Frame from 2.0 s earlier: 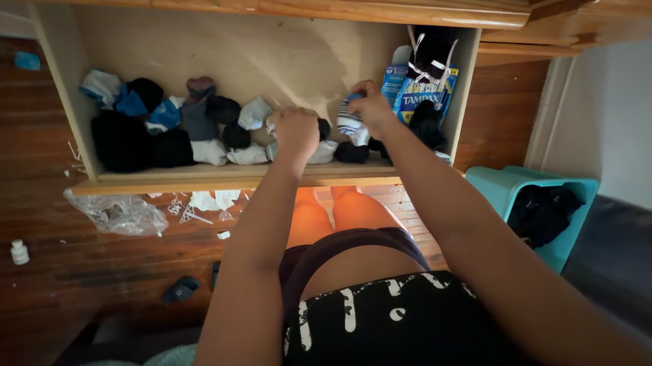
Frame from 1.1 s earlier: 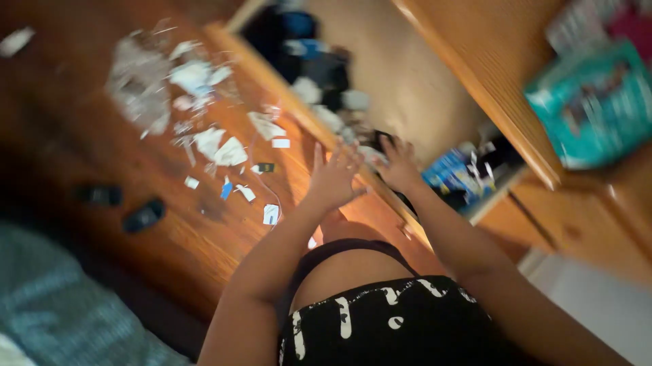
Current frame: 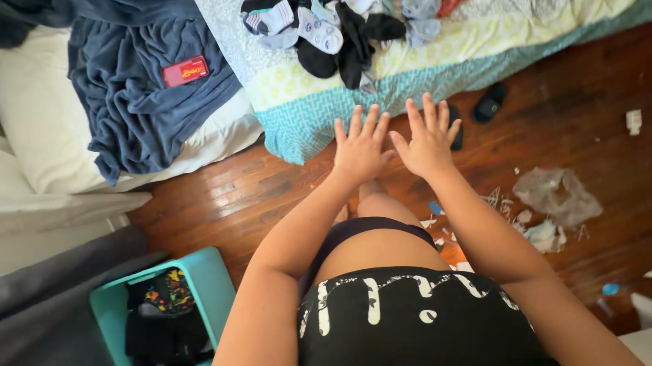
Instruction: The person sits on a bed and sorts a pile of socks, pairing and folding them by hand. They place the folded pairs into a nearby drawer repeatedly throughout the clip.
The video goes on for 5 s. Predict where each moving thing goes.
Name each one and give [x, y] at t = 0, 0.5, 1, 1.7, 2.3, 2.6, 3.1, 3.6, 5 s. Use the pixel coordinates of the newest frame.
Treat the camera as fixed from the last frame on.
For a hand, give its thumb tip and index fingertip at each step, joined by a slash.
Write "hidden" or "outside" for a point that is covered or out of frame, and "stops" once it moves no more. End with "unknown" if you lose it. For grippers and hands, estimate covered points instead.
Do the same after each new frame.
light gray sock pair: [422, 20] [422, 20] [419, 27] [460, 26] [528, 258] outside outside outside hidden
left hand: [395, 155]/[384, 114] [389, 79]/[382, 42] [363, 59]/[363, 38] [461, 17]/[464, 4] [535, 257]/[538, 257] outside outside outside outside/[566, 342]
right hand: [393, 136]/[410, 102] [409, 63]/[422, 25] [431, 28]/[433, 19] [486, 46]/[483, 26] [552, 276]/[547, 262] outside outside outside [533, 342]/[565, 337]

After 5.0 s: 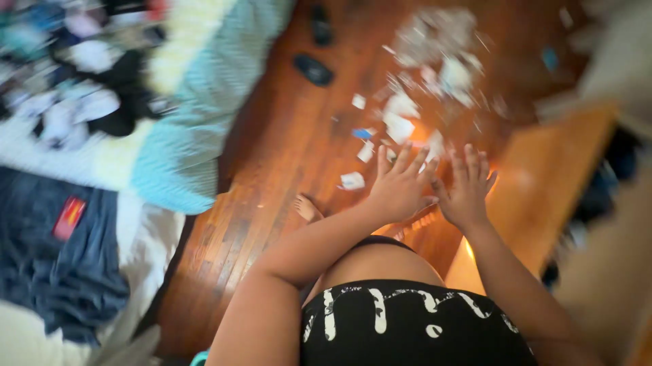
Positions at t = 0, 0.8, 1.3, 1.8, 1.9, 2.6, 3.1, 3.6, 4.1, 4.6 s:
white ankle sock pair: outside outside outside outside outside outside outside [147, 1] [148, 33] [150, 59]
left hand: [434, 202]/[435, 158] [192, 90]/[156, 70] [168, 62]/[141, 59] [144, 83]/[124, 72] [140, 84]/[122, 72] [83, 5]/outside outside outside outside [102, 15]/[107, 16]
right hand: [431, 179]/[452, 154] [192, 85]/[179, 60] [169, 61]/[148, 43] [157, 29]/[152, 10] [148, 12]/outside outside outside outside outside [93, 2]/[95, 3]

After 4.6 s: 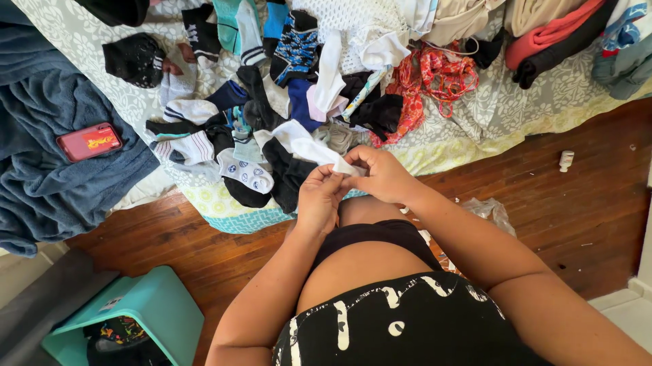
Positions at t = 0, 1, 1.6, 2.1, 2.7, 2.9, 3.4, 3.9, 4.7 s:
white ankle sock pair: [318, 151] [322, 99] [335, 134] [340, 164] [338, 172] [342, 166] [326, 180] [322, 161] [343, 153]
white ankle sock pair: [381, 51] [381, 46] [373, 80] [347, 117] [355, 127] [362, 131] [358, 149] [367, 114] [359, 121]
left hand: [338, 173]/[338, 169] [333, 111]/[321, 102] [337, 100]/[338, 99] [342, 128]/[344, 127] [327, 125]/[336, 121] [328, 121]/[335, 120] [338, 131]/[342, 130] [305, 118]/[313, 113] [333, 162]/[327, 123]
right hand: [347, 179]/[345, 167] [388, 50]/[398, 38] [371, 84]/[367, 76] [352, 124]/[354, 123] [384, 96]/[366, 103] [382, 96]/[365, 104] [366, 134]/[353, 124] [376, 119]/[367, 86] [360, 146]/[356, 140]

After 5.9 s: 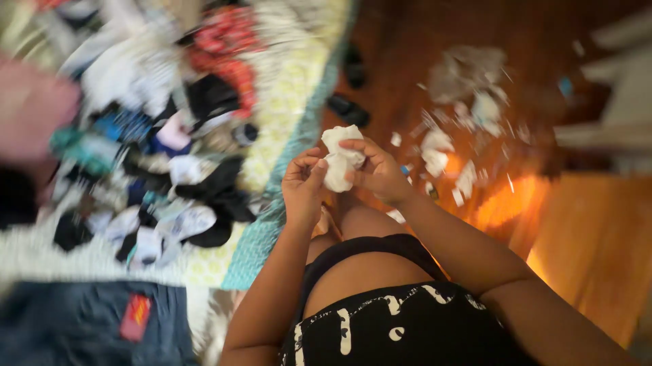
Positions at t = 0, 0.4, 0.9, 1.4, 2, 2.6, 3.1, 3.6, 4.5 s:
white ankle sock pair: [339, 172] [525, 219] [651, 316] [639, 318] outside hidden hidden hidden hidden
white ankle sock pair: [343, 141] [567, 215] outside [620, 328] outside hidden hidden hidden hidden
navy sock roll with white stripes: [244, 133] [244, 133] [244, 133] [244, 133] [244, 133] [244, 133] [244, 133] [244, 133] [238, 175]
left hand: [321, 162]/[317, 161] [498, 190]/[494, 187] [642, 321]/[632, 303] [627, 313]/[631, 302] [629, 301]/outside [408, 229]/[412, 207] [282, 216]/[268, 194] [268, 154]/[251, 147] [238, 169]/[234, 168]
right hand: [349, 175]/[343, 144] [508, 230]/[534, 214] [630, 348]/[641, 345] [600, 330]/[601, 335] [632, 301]/[645, 299] [405, 217]/[397, 206] [280, 209]/[275, 203] [249, 122]/[240, 113] [186, 84]/[169, 87]

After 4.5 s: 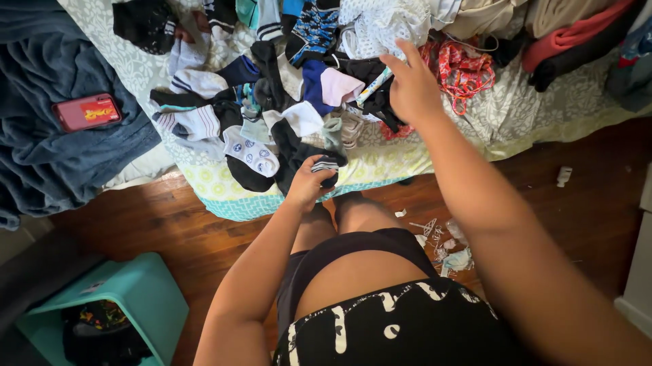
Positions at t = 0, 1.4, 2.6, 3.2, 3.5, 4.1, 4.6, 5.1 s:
navy sock roll with white stripes: [325, 171] [298, 175] [253, 205] [242, 200] [244, 200] [242, 191] [245, 193] [250, 200]
black strappy garment: [379, 94] [508, 78] [447, 59] stops
gray-green sock: [332, 132] [332, 132] [368, 111] hidden hidden hidden [354, 92] [354, 92]
flat folded white sock: [303, 118] [303, 118] [303, 118] [303, 118] [303, 118] [334, 110] [356, 115] [356, 115]
black ankle sock: [326, 157] [326, 157] [326, 157] [326, 157] [326, 157] [326, 157] [319, 157] [352, 147]
left hand: [332, 171]/[326, 158] [302, 179]/[298, 162] [256, 210]/[247, 193] [245, 205]/[241, 190] [246, 204]/[245, 188] [245, 196]/[246, 180] [246, 195]/[247, 183] [250, 203]/[253, 191]
right hand: [396, 83]/[385, 68] outside/[634, 41] [368, 101]/[373, 92] [311, 125]/[308, 95] [339, 108]/[343, 103] [356, 113]/[357, 101] [328, 164]/[338, 148] [354, 157]/[353, 134]

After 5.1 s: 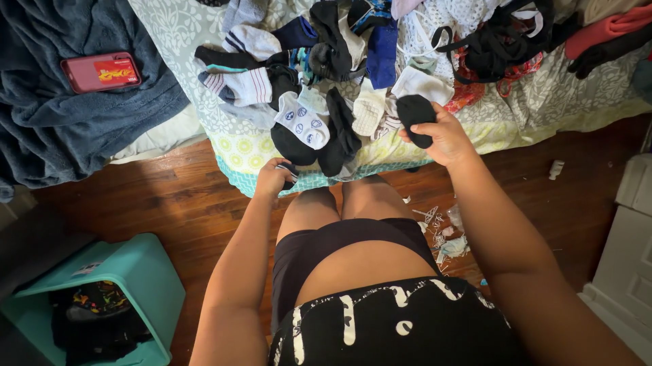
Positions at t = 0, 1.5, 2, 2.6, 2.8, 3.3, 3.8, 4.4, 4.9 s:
navy sock roll with white stripes: [288, 174] [261, 148] stops
black ankle sock: [416, 119] [408, 112] [429, 105] [429, 105] [429, 105] [429, 105] [429, 105] [430, 102] [429, 126]
black ankle sock: [341, 120] [341, 120] [362, 113] [430, 69] [426, 66] [422, 85] [438, 86] [411, 43] [411, 43]
black ankle sock: [330, 41] [330, 41] [330, 41] [350, 58] [340, 87] [371, 87] [305, 101] [348, 142] [375, 166]
left hand: [288, 177]/[290, 164] [276, 154]/[245, 143] [265, 140]/[241, 130] [339, 58]/[327, 50] [326, 82]/[317, 58] [350, 87]/[348, 68] [297, 104]/[285, 80] [331, 159]/[325, 137] [346, 175]/[361, 143]
right hand: [413, 129]/[412, 106] [413, 121]/[412, 113] [366, 89]/[384, 92] [443, 79]/[450, 70] [438, 74]/[436, 71] [425, 86]/[406, 86] [466, 77]/[462, 85] [439, 97]/[443, 79] [451, 109]/[456, 87]

